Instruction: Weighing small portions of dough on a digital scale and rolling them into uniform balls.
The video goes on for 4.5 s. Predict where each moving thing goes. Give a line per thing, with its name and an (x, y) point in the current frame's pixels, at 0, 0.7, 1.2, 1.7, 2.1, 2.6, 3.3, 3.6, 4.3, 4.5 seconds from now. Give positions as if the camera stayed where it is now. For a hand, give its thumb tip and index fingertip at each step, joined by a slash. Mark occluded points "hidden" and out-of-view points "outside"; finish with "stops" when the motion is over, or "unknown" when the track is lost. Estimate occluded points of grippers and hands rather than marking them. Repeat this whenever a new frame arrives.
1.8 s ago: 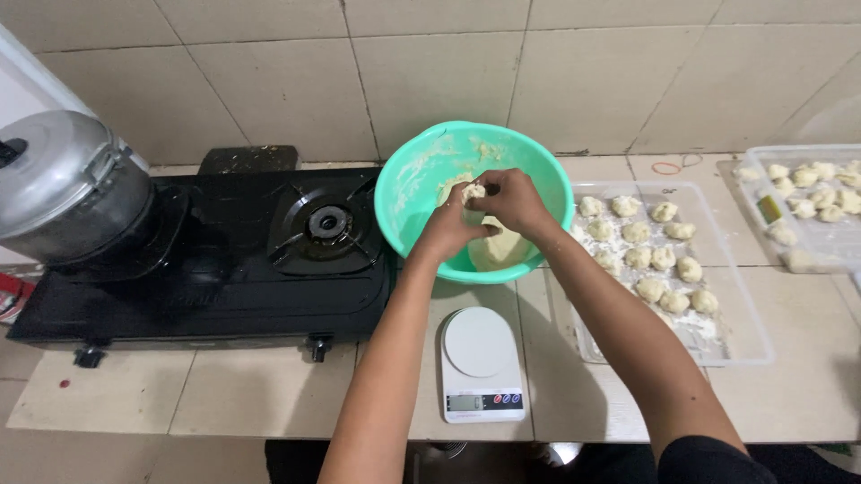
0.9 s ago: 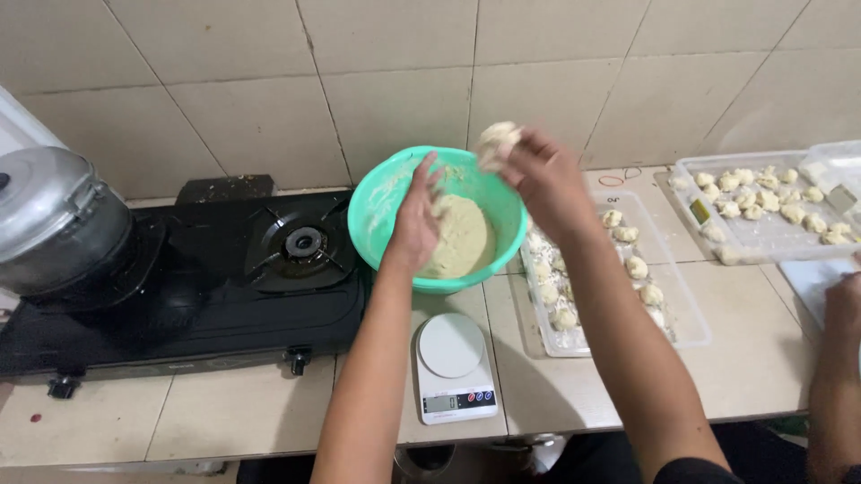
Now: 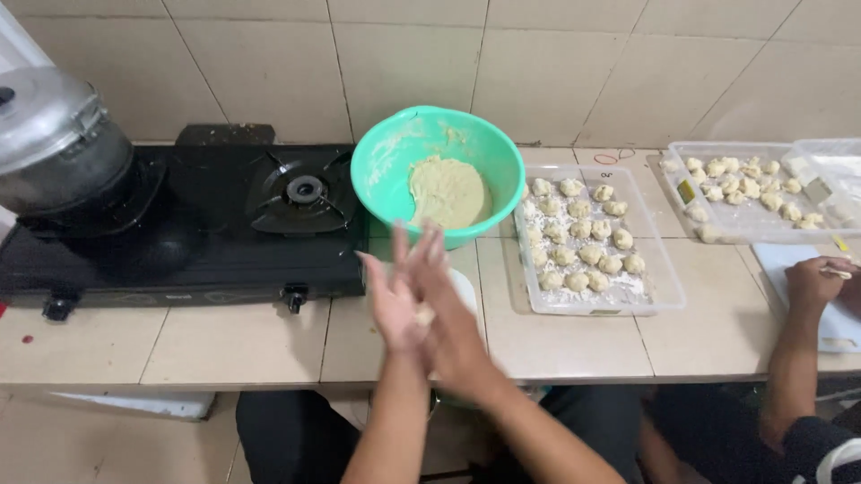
small dough ball: (424, 316) hidden hidden hidden (456, 335) (479, 317) (437, 293) stops
left hand: (362, 257)/(407, 225) (388, 287)/(411, 247) (385, 289)/(416, 258) (337, 289)/(370, 255) (346, 295)/(356, 290) (359, 299)/(373, 301) (374, 300)/(386, 305) (371, 302)/(382, 304) stops
right hand: (414, 333)/(410, 268) (423, 395)/(409, 306) (408, 389)/(387, 320) (399, 378)/(379, 336) (450, 304)/(443, 319) (469, 291)/(465, 291) (441, 306)/(441, 284) (447, 297)/(449, 265) (495, 271)/(497, 275) (500, 271)/(497, 280)

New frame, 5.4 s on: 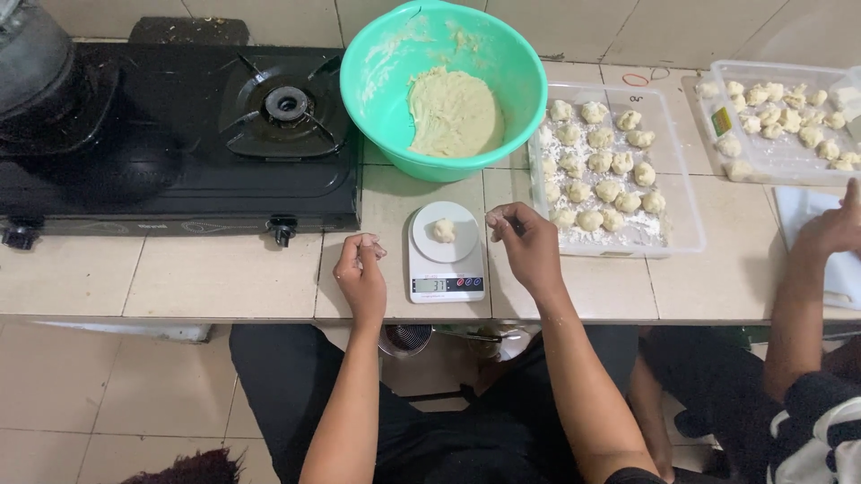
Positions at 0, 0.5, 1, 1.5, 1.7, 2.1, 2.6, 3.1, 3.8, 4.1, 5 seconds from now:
small dough scrap: hidden hidden hidden hidden (462, 210) (484, 196) (480, 215) (496, 215) (457, 210) (465, 206) (490, 191)
left hand: (365, 240)/(377, 243) (366, 240)/(379, 242) (430, 251)/(424, 222) (453, 230)/(456, 218) (451, 231)/(449, 220) (449, 227)/(445, 216) (380, 226)/(393, 202) (350, 230)/(365, 229) (413, 234)/(411, 224) (436, 248)/(434, 220) (446, 230)/(445, 223)
right hand: (496, 219)/(492, 219) (458, 224)/(459, 212) (450, 237)/(444, 221) (459, 218)/(458, 213) (462, 212)/(463, 211) (481, 195)/(478, 201) (487, 213)/(475, 211) (519, 221)/(494, 207) (466, 227)/(448, 205) (448, 233)/(441, 217) (486, 191)/(480, 188)

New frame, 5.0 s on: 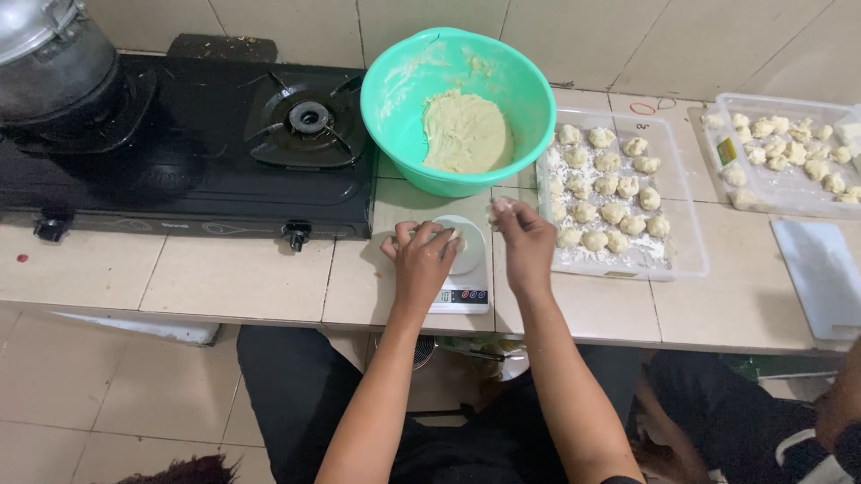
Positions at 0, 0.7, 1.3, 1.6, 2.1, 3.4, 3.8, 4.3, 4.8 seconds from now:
small dough scrap: (499, 206) (508, 229) (514, 224) (498, 235) hidden (510, 228) (474, 226) (379, 268) (373, 301)
left hand: (455, 241)/(455, 235) (409, 224)/(410, 210) (377, 228)/(385, 227) (412, 246)/(412, 232) (459, 239)/(456, 230) (367, 220)/(385, 217) (393, 220)/(411, 206) (359, 215)/(381, 204) (302, 236)/(327, 198)
right hand: (496, 205)/(490, 202) (508, 243)/(509, 228) (532, 245)/(520, 221) (490, 240)/(493, 226) (464, 232)/(464, 229) (520, 233)/(509, 230) (481, 274)/(476, 231) (451, 325)/(429, 285) (405, 332)/(379, 304)

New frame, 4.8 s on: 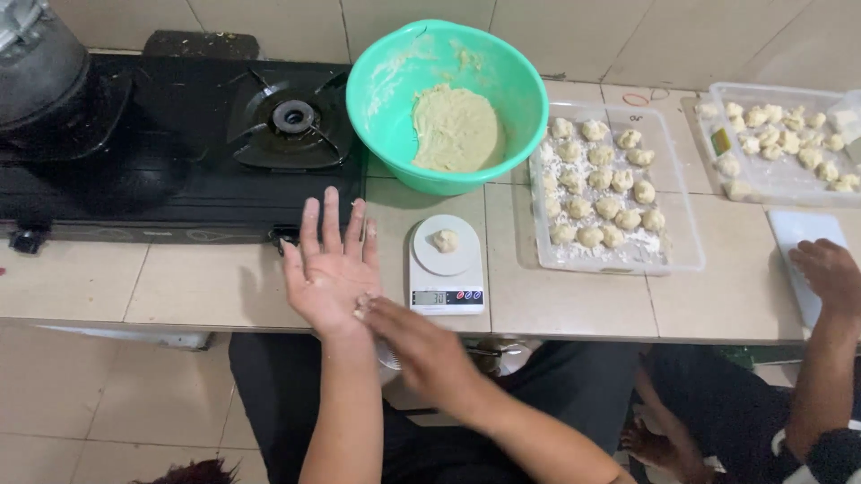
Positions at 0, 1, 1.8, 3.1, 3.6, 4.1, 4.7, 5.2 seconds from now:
small dough ball: (444, 241) (444, 241) (463, 221) (645, 233) stops
left hand: (286, 242)/(311, 200) (340, 248)/(354, 253) (343, 252)/(356, 253) (345, 250)/(357, 255) (352, 250)/(363, 254) (353, 248)/(364, 253) (359, 232)/(367, 235) (463, 144)/(435, 85)
right hand: (397, 337)/(368, 310) (465, 100)/(479, 58) (460, 219)/(457, 207) (620, 162)/(619, 160) (447, 144)/(436, 133) (426, 169)/(417, 163) (426, 167)/(421, 155) (444, 120)/(442, 110)

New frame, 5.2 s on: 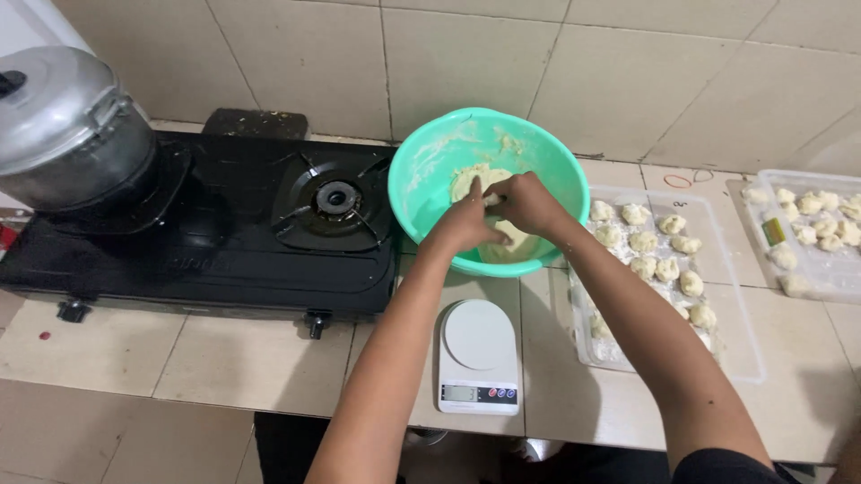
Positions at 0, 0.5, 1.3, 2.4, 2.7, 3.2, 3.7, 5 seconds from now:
small dough ball: (492, 199) (526, 183) hidden (446, 415) (469, 417) (479, 335) (473, 333) (481, 330)
left hand: (503, 242)/(477, 180) (509, 213)/(493, 200) (525, 223)/(523, 216) (401, 347)/(417, 303) (393, 339)/(411, 313) (395, 341)/(409, 345) (391, 342)/(406, 346) (387, 342)/(402, 345)
right hand: (483, 211)/(481, 201) (518, 190)/(520, 175) (492, 302)/(481, 238) (448, 462)/(449, 398) (461, 432)/(467, 379) (463, 364)/(477, 319) (508, 336)/(511, 304) (484, 349)/(474, 311)

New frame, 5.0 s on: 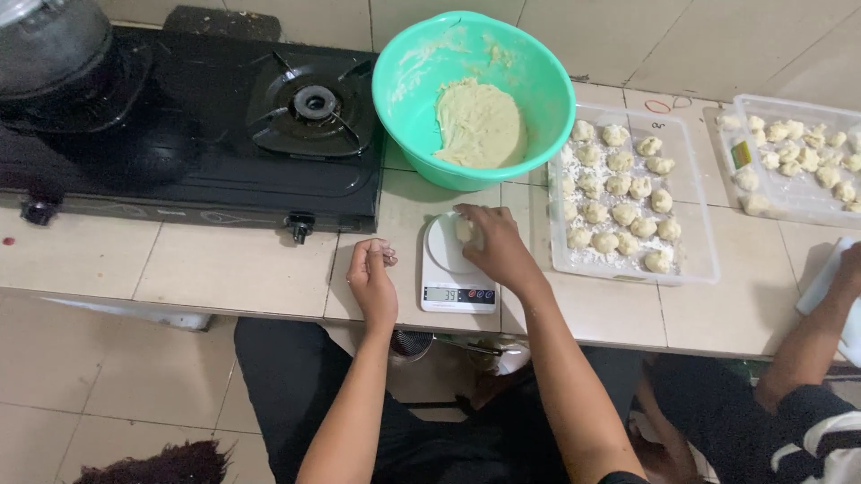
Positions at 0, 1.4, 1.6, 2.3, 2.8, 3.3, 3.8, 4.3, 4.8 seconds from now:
left hand: (373, 243)/(387, 247) (377, 244)/(390, 248) (411, 235)/(414, 227) (466, 245)/(478, 227) (466, 245)/(471, 230) (456, 237)/(463, 210) (389, 222)/(388, 213) (399, 233)/(398, 223) (460, 252)/(481, 235)
right hand: (467, 250)/(457, 213) (522, 240)/(519, 231) (499, 252)/(503, 242) (478, 241)/(474, 233) (508, 238)/(511, 231) (524, 251)/(524, 238) (525, 250)/(533, 228) (538, 251)/(540, 227) (478, 252)/(479, 242)

